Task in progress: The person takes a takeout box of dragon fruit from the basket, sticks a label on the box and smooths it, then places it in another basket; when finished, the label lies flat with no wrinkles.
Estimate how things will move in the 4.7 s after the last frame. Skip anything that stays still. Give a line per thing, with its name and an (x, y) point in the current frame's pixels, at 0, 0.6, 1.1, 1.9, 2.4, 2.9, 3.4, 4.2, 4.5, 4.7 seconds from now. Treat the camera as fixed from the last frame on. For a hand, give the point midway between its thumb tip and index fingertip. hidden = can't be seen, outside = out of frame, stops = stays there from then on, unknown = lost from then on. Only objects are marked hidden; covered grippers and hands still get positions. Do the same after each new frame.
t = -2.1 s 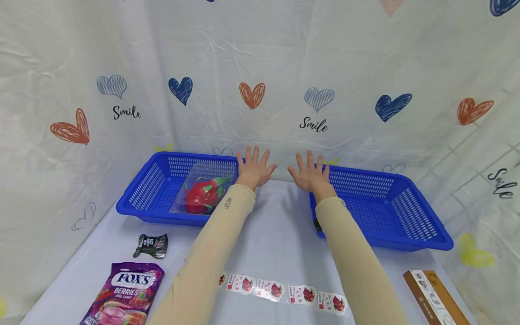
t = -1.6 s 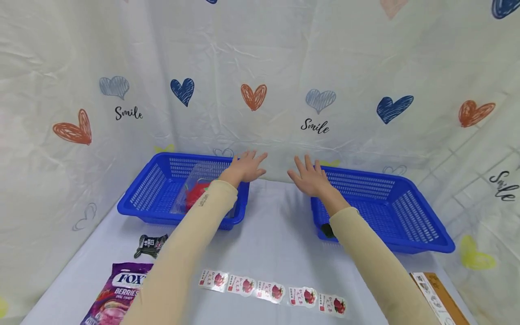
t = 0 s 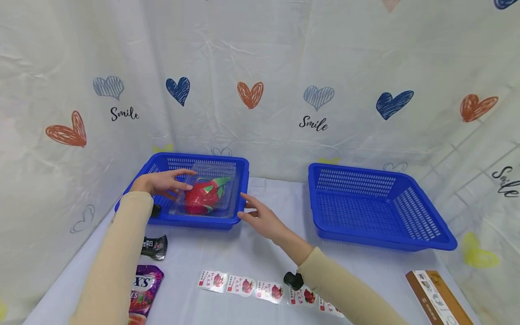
clear plastic box with dragon fruit: (205, 193) (205, 192) (204, 190) (210, 175) (221, 173) (235, 172) (250, 175) (271, 188) (273, 194) (274, 199)
left hand: (200, 181) (201, 181) (200, 177) (201, 161) (211, 158) (225, 157) (241, 159) (257, 195) (259, 199) (260, 204)
right hand: (245, 204) (243, 207) (243, 206) (246, 205) (263, 173) (266, 174) (285, 179) (308, 196) (308, 204) (308, 209)

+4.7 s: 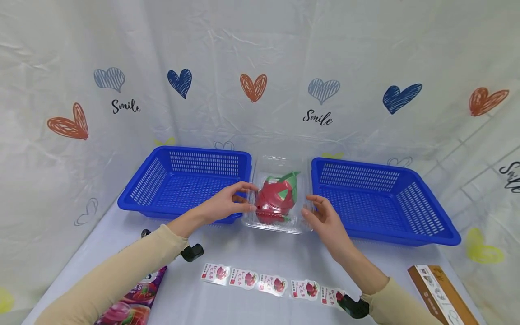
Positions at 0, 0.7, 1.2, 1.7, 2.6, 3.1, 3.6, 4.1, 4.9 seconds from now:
clear plastic box with dragon fruit: (278, 195) (278, 205) (277, 208) (280, 222) stops
left hand: (264, 199) (265, 212) (265, 219) (270, 231) stops
right hand: (312, 205) (311, 214) (308, 220) (312, 230) stops

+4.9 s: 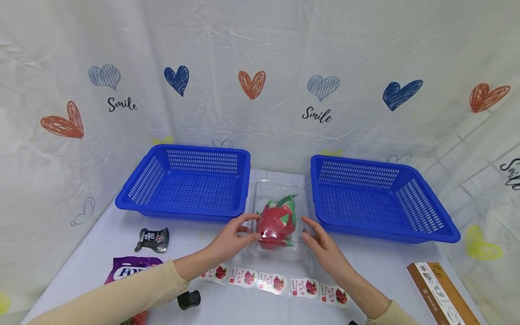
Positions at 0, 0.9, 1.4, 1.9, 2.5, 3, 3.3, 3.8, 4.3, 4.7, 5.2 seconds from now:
left hand: (267, 227) (274, 222) (272, 217) (270, 227) (270, 228) (270, 227) (268, 225) (266, 229) (306, 282) (342, 297) (339, 301)
right hand: (309, 227) (326, 242) (344, 257) (351, 269) (352, 273) (355, 275) (352, 277) (351, 284) (355, 287) (354, 292) (353, 296)

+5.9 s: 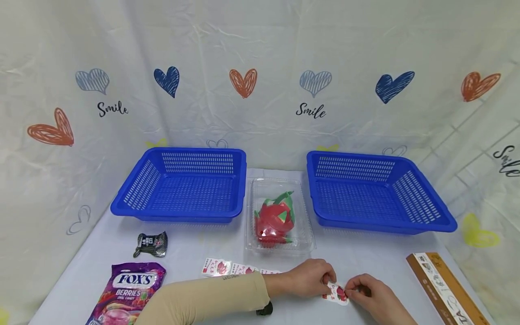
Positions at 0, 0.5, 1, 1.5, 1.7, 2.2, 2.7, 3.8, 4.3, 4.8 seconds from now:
dragon fruit label sticker: (336, 293) (336, 294) (336, 294) (337, 292) (338, 291) (339, 286) (341, 285) (333, 250) (320, 219) (307, 211)
left hand: (339, 290) (338, 289) (340, 289) (340, 289) (340, 288) (342, 283) (342, 285) (337, 251) (325, 223) (311, 210)
right hand: (354, 292) (355, 292) (357, 293) (357, 290) (357, 287) (356, 287) (357, 282) (354, 247) (334, 224) (318, 212)

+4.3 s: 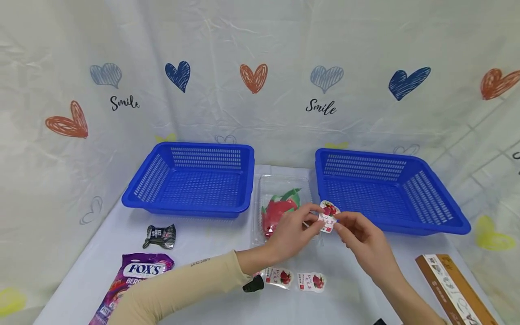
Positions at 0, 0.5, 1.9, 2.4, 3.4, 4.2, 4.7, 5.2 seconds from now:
dragon fruit label sticker: (327, 217) (314, 208) (289, 201) (288, 202) stops
left hand: (333, 221) (318, 208) (291, 203) (292, 203) (292, 204) stops
right hand: (342, 222) (326, 209) (300, 204) (299, 204) stops

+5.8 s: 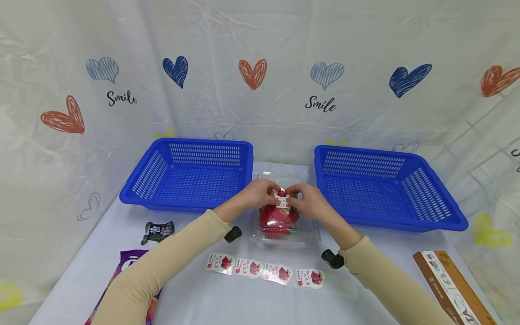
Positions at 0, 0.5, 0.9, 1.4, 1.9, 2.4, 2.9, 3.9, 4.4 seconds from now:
right hand: (293, 197) (293, 197) (294, 199) (297, 206) (296, 205) (299, 208) (312, 216) stops

